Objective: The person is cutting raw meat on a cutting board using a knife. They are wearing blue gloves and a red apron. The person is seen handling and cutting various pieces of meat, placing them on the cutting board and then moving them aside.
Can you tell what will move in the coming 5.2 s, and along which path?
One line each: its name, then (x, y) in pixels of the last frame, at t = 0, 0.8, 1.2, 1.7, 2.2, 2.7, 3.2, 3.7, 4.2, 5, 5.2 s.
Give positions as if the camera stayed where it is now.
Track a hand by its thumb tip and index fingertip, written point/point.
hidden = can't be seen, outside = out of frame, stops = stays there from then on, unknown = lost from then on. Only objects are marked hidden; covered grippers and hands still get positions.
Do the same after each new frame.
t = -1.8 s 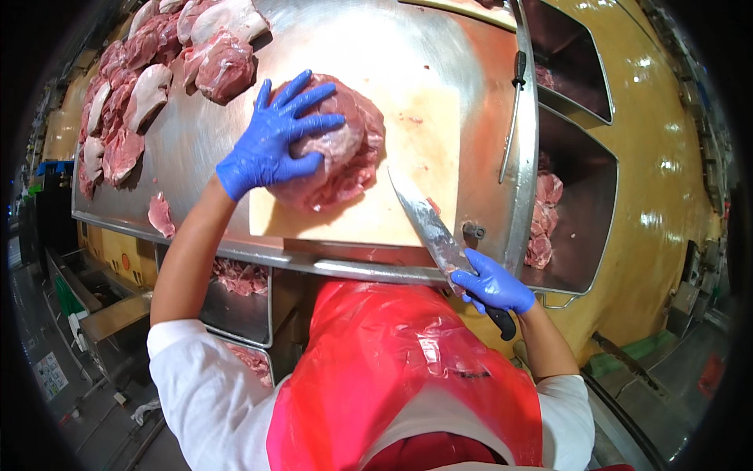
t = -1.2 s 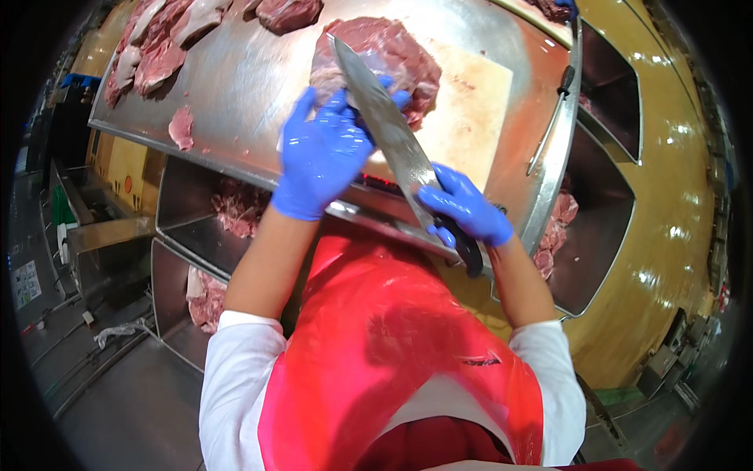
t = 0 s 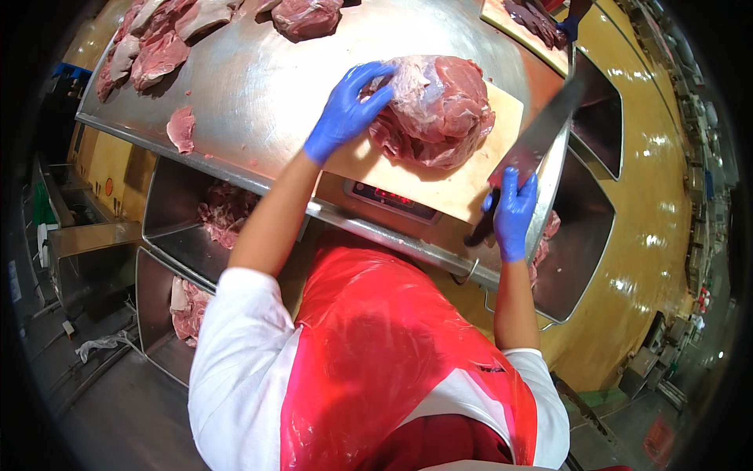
large black-handled butcher knife: (526, 153) (412, 164) (454, 170) (382, 122) (435, 186) (489, 161) (392, 141) (388, 153) (448, 184) (477, 175) (494, 186)
round lean pork chunk with silvery membrane: (432, 111) (426, 106) (425, 108) (430, 103) (425, 105) (413, 104) (427, 106) stops
thin strip of meat trimming: hidden hidden (365, 126) (368, 127) (354, 123) (342, 119) (321, 118) (296, 118) hidden hidden hidden
left hand: (385, 92)/(384, 74) (361, 124)/(357, 129) (368, 132)/(354, 116) (366, 138)/(359, 137) (351, 139)/(341, 135) (316, 128)/(317, 123) (333, 119)/(336, 105) (283, 120)/(280, 118) (217, 143)/(203, 134) (246, 135)/(246, 134) (234, 132)/(227, 123)
right hand: (502, 169)/(500, 169) (442, 205)/(423, 161) (481, 220)/(472, 177) (419, 176)/(398, 131) (471, 229)/(449, 187) (495, 211)/(510, 171) (421, 198)/(416, 143) (410, 198)/(405, 151) (448, 228)/(458, 198) (470, 194)/(476, 182) (484, 195)/(490, 189)

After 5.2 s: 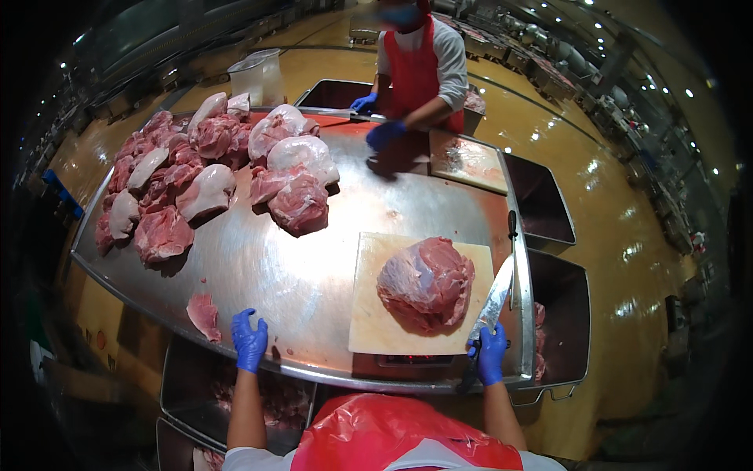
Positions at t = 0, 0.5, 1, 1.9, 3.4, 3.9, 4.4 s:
large black-handled butcher knife: (487, 318) (486, 320) (483, 315) (482, 315) (521, 344) (506, 327) (513, 323)
small flat pink meat slice: (204, 316) (206, 304) (223, 320) (183, 360) hidden hidden hidden
left hand: (260, 321)/(251, 312) (216, 313)/(202, 301) (224, 317)/(215, 317) (177, 368)/(173, 361) (374, 272)/(363, 242) (364, 226)/(357, 214) (382, 267)/(378, 255)
right hand: (482, 328)/(485, 321) (477, 329)/(485, 320) (475, 328)/(484, 321) (474, 331)/(485, 323) (516, 356)/(516, 356) (496, 338)/(496, 341) (506, 334)/(507, 336)

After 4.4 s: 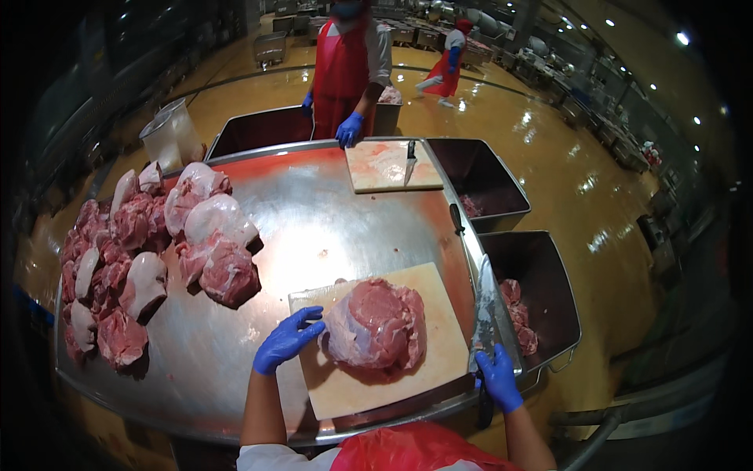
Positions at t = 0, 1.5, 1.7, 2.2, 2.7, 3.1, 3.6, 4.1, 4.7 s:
large black-handled butcher knife: (484, 337) (487, 351) (481, 350) (454, 341) (478, 326) (618, 314) (616, 355) (552, 311) (415, 348)
round lean pork chunk with silvery membrane: (374, 326) (374, 326) (374, 326) (379, 320) (389, 337) (514, 300) (535, 322) stops
left hand: (323, 324)/(319, 307) (241, 359)/(247, 341) (278, 326)/(284, 308) (348, 321)/(356, 293) (380, 347)/(381, 333) (545, 311)/(543, 302) (544, 370)/(542, 351) (457, 417)/(440, 403) (257, 401)/(246, 388)
right hand: (478, 352)/(481, 351) (488, 360)/(486, 362) (478, 356)/(476, 357) (449, 323)/(440, 320) (464, 335)/(454, 321) (599, 314)/(597, 307) (617, 349)/(613, 347) (533, 310)/(530, 309) (424, 344)/(426, 335)

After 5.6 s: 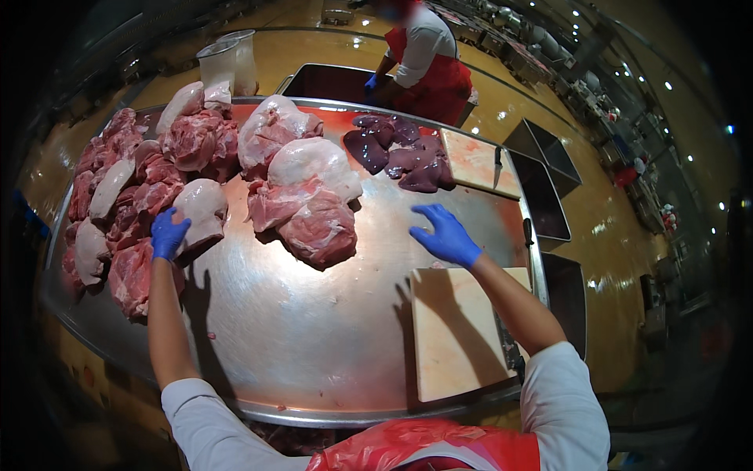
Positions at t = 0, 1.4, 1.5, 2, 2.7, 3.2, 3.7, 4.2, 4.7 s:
oval pork cut with pale skin on one side: (200, 214) (239, 235) (247, 248) (269, 369) (269, 369) (269, 369) (269, 369) (270, 371) (282, 381)
pork cut with rounded white skin: (314, 167) (324, 184) (330, 199) (347, 270) (349, 284) stops
red pork chunk with a side flap: (309, 221) (320, 240) (328, 256) (357, 335) (359, 348) stops
oval red pork chunk with fat streaks: (139, 278) (139, 278) (139, 278) (146, 284) (152, 284) (173, 293) (207, 327) (197, 318) (197, 318)
irregular pork cut with pale fat cap: (273, 133) (273, 133) (273, 133) (273, 133) (276, 139) (258, 197) (260, 269) stops
left hand: (192, 224)/(175, 208) (222, 241)/(210, 221) (232, 255)/(217, 230) (140, 269)/(124, 251) (126, 267)/(109, 255) (147, 269)/(131, 256) (197, 291)/(183, 264) (312, 362)/(291, 336) (348, 414)/(338, 407)
right hand: (415, 231)/(417, 209) (306, 180)/(324, 159) (317, 192)/(335, 169) (338, 286)/(334, 245) (251, 150)/(262, 114) (246, 205)/(255, 178) (292, 299)/(288, 278) (484, 333)/(480, 327) (507, 400)/(502, 398)

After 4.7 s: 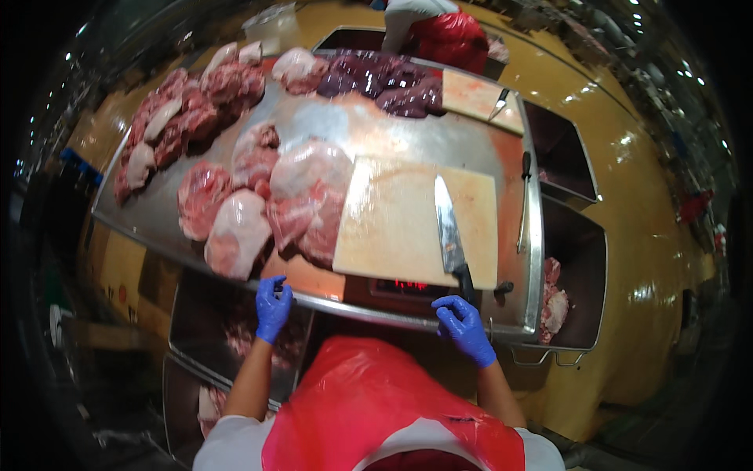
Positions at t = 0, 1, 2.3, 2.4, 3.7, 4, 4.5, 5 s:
large black-handled butcher knife: (452, 245) (452, 245) (450, 227) (448, 233) (499, 223) (527, 246) (506, 175) (494, 221)
oval pork cut with pale skin on one side: (238, 234) (244, 240) (307, 201) (313, 196) (429, 210) (443, 219) (439, 228) (432, 206)
left hand: (286, 286)/(281, 277) (224, 225)/(231, 226) (254, 208)/(273, 188) (256, 207)/(277, 186) (469, 230)/(465, 218) (464, 270)/(466, 265) (409, 276)/(402, 226) (375, 182)/(372, 165)
right hand: (437, 310)/(433, 307) (260, 237)/(277, 231) (437, 268)/(457, 233) (441, 270)/(460, 234) (466, 238)/(467, 237) (496, 252)/(500, 246) (486, 199)/(480, 189) (482, 247)/(485, 238)

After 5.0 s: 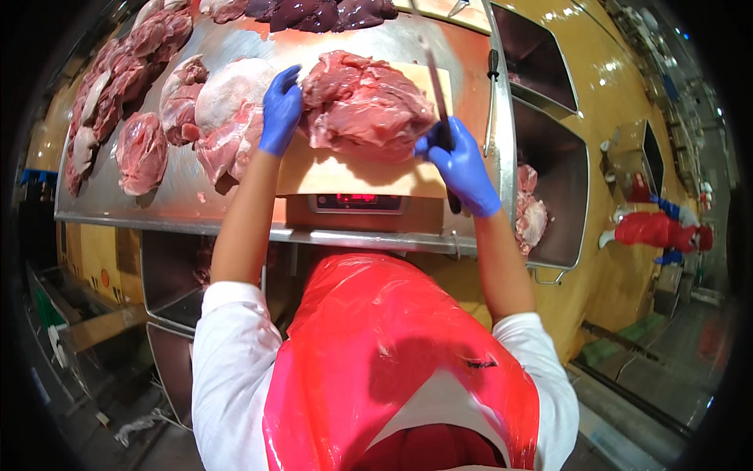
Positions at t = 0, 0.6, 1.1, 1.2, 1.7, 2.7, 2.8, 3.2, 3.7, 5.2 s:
large black-handled butcher knife: (444, 118) (500, 193) (467, 177) (457, 173) (452, 171) (459, 140) (467, 142) (421, 193) (454, 180) (570, 297)
oval pork cut with pale skin on one side: (365, 106) (359, 112) (359, 112) (359, 112) (369, 113) (344, 110) (351, 106) stops
black-handled honing steel: (491, 100) (491, 100) (491, 100) (491, 100) (491, 100) (491, 100) (491, 100) (491, 100) (491, 100) (611, 167)
left hand: (299, 91)/(296, 73) (239, 237)/(234, 228) (270, 161)/(262, 148) (280, 136)/(269, 114) (341, 114)/(336, 88) (288, 145)/(281, 144) (290, 139)/(286, 140) (214, 192)/(213, 186) (251, 199)/(250, 194) (625, 159)/(622, 146)
right hand: (429, 148)/(432, 138) (486, 196)/(489, 189) (447, 197)/(454, 193) (435, 191)/(444, 188) (427, 185)/(436, 184) (430, 152)/(436, 151) (433, 156)/(440, 156) (397, 210)/(408, 204) (428, 221)/(442, 219) (542, 305)/(543, 305)

